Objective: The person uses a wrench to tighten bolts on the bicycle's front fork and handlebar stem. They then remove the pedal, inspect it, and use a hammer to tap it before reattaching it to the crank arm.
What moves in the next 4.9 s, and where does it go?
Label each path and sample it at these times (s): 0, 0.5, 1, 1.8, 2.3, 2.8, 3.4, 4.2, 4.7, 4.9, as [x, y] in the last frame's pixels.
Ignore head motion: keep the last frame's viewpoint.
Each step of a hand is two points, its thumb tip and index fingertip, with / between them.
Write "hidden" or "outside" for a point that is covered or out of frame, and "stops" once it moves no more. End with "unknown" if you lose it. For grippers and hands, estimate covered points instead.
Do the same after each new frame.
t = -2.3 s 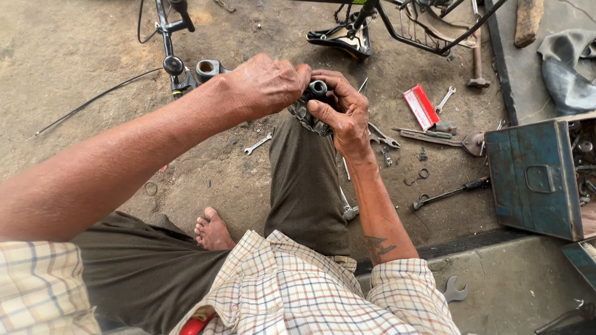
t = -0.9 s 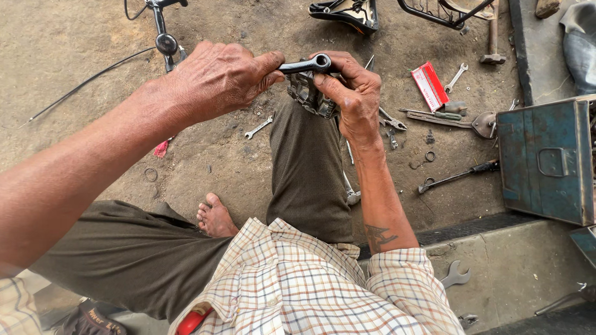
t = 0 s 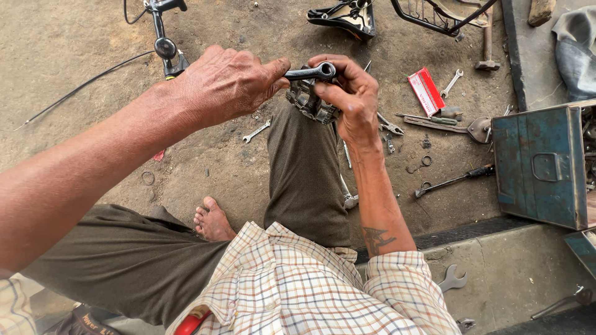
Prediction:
black crank arm: [289, 75] [290, 76] [287, 79] [289, 90] [282, 91] [283, 104] [283, 118] [284, 115] stops
left hand: [284, 86]/[274, 72] [285, 87]/[273, 74] [281, 92]/[268, 80] [290, 102]/[276, 88] [284, 103]/[267, 92] [282, 117]/[268, 97] [279, 135]/[274, 99] [277, 135]/[278, 96] [279, 127]/[277, 89] [282, 127]/[276, 93]
right hand: [319, 87]/[322, 70] [318, 84]/[323, 70] [315, 87]/[319, 72] [314, 86]/[316, 73] [308, 86]/[310, 72] [311, 98]/[313, 82] [303, 113]/[309, 94] [305, 114]/[312, 98] [304, 106]/[313, 99] [303, 102]/[311, 94]

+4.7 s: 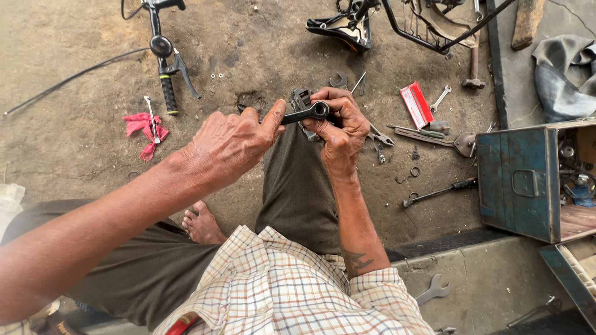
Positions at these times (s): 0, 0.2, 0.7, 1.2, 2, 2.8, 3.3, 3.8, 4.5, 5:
black crank arm: [284, 119] [285, 121] [245, 95] [238, 96] [252, 122] [90, 130] hidden hidden [129, 84] outside
black bicycle pedal: [308, 114] [308, 114] [295, 101] [294, 95] [324, 90] hidden hidden hidden [171, 44] outside
left hand: [279, 136]/[279, 97] [282, 136]/[277, 101] [247, 108]/[252, 77] [231, 105]/[240, 87] [256, 135]/[254, 111] [112, 94]/[123, 94] [211, 204]/[212, 207] [117, 129]/[113, 131] [155, 106]/[151, 110] [212, 3]/outside
right hand: [305, 116]/[314, 109] [304, 112]/[312, 105] [289, 117]/[298, 80] [295, 94]/[307, 64] [371, 64]/[359, 29] [320, 167]/[321, 161] [308, 176]/[306, 171] [374, 124]/[372, 117] [418, 108]/[428, 96] [415, 107]/[426, 108]

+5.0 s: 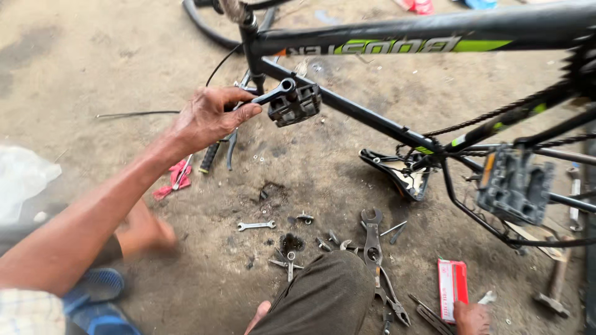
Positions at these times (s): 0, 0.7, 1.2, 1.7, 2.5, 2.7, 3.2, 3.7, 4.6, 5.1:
black crank arm: [261, 100] [311, 47] [286, 96] [244, 115] [282, 141] [283, 138] [289, 150] [274, 119] [233, 161] [237, 155]
black bicycle pedal: [295, 104] [420, 30] [385, 63] [339, 75] [351, 125] [347, 126] [358, 133] [262, 215] [262, 215] [233, 215]
silver open-end wrench: hidden [358, 100] [275, 124] [325, 229] [295, 189] [298, 183] [301, 187] [338, 195] [315, 264] [311, 278]
left hand: [255, 110]/[255, 104] [296, 69]/[313, 46] [276, 117]/[291, 91] [237, 110]/[268, 106] [277, 155]/[285, 135] [276, 155]/[283, 134] [282, 164]/[291, 139] [261, 130]/[285, 110] [231, 143]/[256, 145] [235, 131]/[259, 137]
right hand: [460, 288]/[476, 296] [389, 181]/[403, 150] [322, 176]/[338, 143] [320, 220]/[324, 208] [314, 209]/[322, 186] [316, 206]/[324, 183] [306, 199]/[323, 171] [335, 195]/[353, 173] [280, 211]/[300, 202] [277, 222]/[302, 214]

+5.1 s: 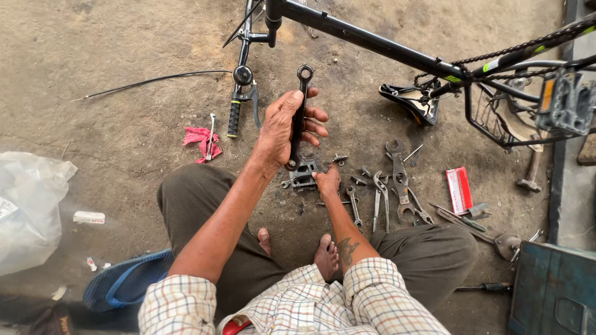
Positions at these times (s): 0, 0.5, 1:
black crank arm: [299, 117] [302, 149] [332, 137]
black bicycle pedal: [305, 174] [357, 182] [524, 191]
left hand: [297, 94]/[315, 95] [314, 124]/[323, 127] [351, 114]/[356, 122]
right hand: [311, 169]/[330, 157] [367, 172]/[371, 162] [430, 162]/[449, 122]

